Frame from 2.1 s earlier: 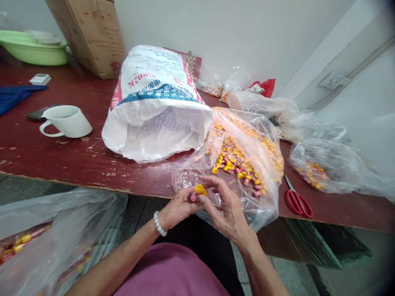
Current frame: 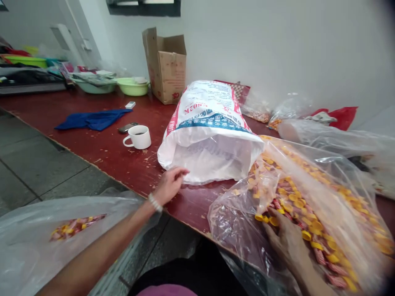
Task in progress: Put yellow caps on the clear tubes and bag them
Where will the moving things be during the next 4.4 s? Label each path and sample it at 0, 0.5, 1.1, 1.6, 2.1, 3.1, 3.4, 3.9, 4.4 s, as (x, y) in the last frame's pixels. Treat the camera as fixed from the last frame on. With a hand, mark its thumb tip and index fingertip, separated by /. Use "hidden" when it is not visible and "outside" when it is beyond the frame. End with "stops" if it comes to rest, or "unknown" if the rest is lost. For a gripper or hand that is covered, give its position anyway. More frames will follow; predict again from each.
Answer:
bunch of clear tubes with yellow caps: hidden hidden hidden (206, 157) (220, 173) (226, 192) (227, 196) (236, 212) (236, 215)
left hand: (188, 175)/(195, 172) (203, 142)/(210, 141) (201, 154)/(211, 150) (208, 159)/(214, 155) (235, 183)/(232, 171) (241, 208)/(237, 195) (244, 213)/(240, 199) (250, 228)/(253, 217) (252, 231)/(252, 218)
right hand: (272, 220)/(272, 211) (281, 233)/(279, 221) (277, 231)/(274, 220) (277, 219)/(274, 213) (276, 194)/(278, 189) (287, 222)/(289, 219) (285, 230)/(285, 226) (273, 227)/(271, 215) (265, 252)/(250, 221)

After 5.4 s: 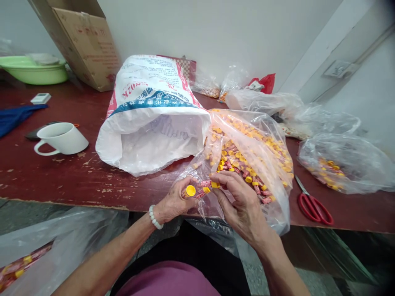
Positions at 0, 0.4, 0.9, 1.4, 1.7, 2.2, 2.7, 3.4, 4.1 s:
bunch of clear tubes with yellow caps: (192, 192) (195, 193) (188, 192) (186, 191) (187, 190) (184, 190) (180, 194) (192, 207) (182, 198)
left hand: (209, 200)/(207, 187) (211, 200)/(207, 189) (206, 198)/(204, 188) (205, 202)/(206, 189) (206, 202)/(207, 190) (202, 199)/(202, 189) (199, 206)/(199, 192) (210, 221)/(209, 211) (191, 212)/(202, 199)
right hand: (224, 187)/(215, 178) (222, 195)/(213, 176) (227, 189)/(224, 179) (197, 213)/(204, 184) (198, 209)/(201, 186) (194, 216)/(202, 183) (220, 174)/(215, 169) (208, 197)/(205, 187) (221, 195)/(212, 183)

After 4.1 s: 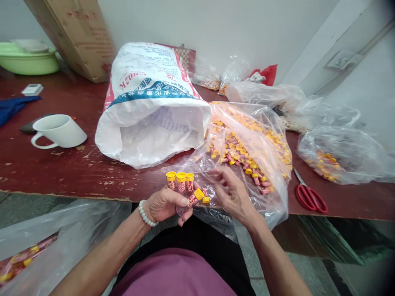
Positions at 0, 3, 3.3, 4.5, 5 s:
left hand: (194, 201)/(204, 189) (175, 121)/(186, 122) (180, 122)/(187, 121) (192, 131)/(186, 131) (169, 127)/(173, 126)

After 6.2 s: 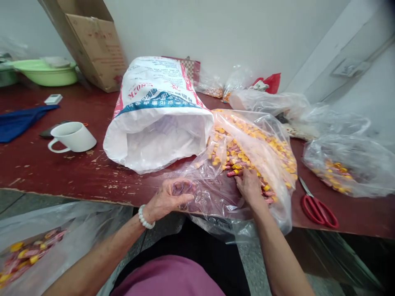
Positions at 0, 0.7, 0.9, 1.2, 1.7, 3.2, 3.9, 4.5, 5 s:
bunch of clear tubes with yellow caps: (183, 190) (194, 201) (197, 201) (199, 198) (197, 198) (180, 183) (198, 193) (192, 193) (184, 203)
left hand: (200, 195)/(201, 187) (214, 213)/(214, 206) (214, 213)/(213, 203) (212, 208)/(211, 200) (212, 207)/(209, 196) (194, 188)/(192, 183) (211, 201)/(210, 198) (210, 203)/(209, 192) (201, 215)/(200, 205)
right hand: (244, 174)/(244, 172) (219, 194)/(221, 189) (212, 209)/(214, 200) (224, 186)/(223, 182) (224, 182)/(223, 181) (207, 165)/(204, 163) (205, 194)/(208, 182) (198, 211)/(205, 179) (183, 220)/(185, 191)

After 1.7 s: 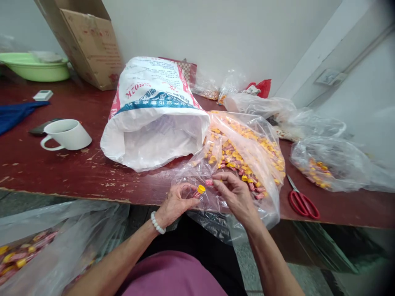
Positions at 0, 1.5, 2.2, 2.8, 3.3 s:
bunch of clear tubes with yellow caps: (196, 193) (179, 180) (197, 188) (192, 189) (183, 198)
left hand: (210, 201)/(207, 192) (193, 184)/(191, 179) (209, 196)/(208, 193) (208, 197)/(207, 187) (200, 208)/(199, 199)
right hand: (222, 178)/(220, 177) (204, 163)/(201, 162) (204, 188)/(207, 177) (197, 205)/(204, 174) (183, 215)/(184, 187)

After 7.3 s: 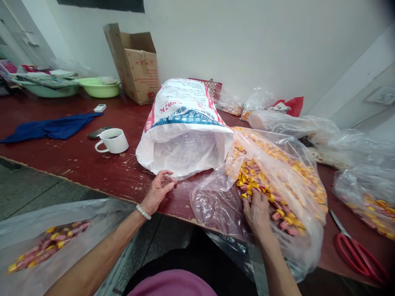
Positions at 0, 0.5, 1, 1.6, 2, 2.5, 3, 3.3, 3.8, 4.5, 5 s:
yellow cap with red printed insert: hidden hidden (213, 211) (214, 218) (206, 222) (202, 225) (185, 159) (193, 164) (180, 164) (169, 165) (169, 177)
clear plastic tube: (169, 179) (157, 189) (193, 218) (198, 242) (197, 237) (199, 233) (182, 163) (190, 166) (177, 167) (166, 169) (165, 179)
left hand: (182, 182)/(179, 173) (169, 193)/(165, 189) (202, 206)/(202, 213) (213, 223)/(220, 231) (213, 220)/(215, 226) (213, 206)/(208, 226) (193, 163)/(194, 161) (195, 166)/(198, 166) (194, 170)/(193, 165) (177, 169)/(179, 164) (178, 183)/(177, 183)
right hand: (252, 196)/(258, 188) (258, 194)/(260, 189) (220, 215)/(223, 203) (228, 216)/(221, 209) (209, 240)/(214, 216) (200, 236)/(206, 221) (272, 207)/(271, 204) (265, 208)/(265, 204) (259, 208)/(258, 202) (253, 203)/(257, 202) (215, 196)/(217, 193)

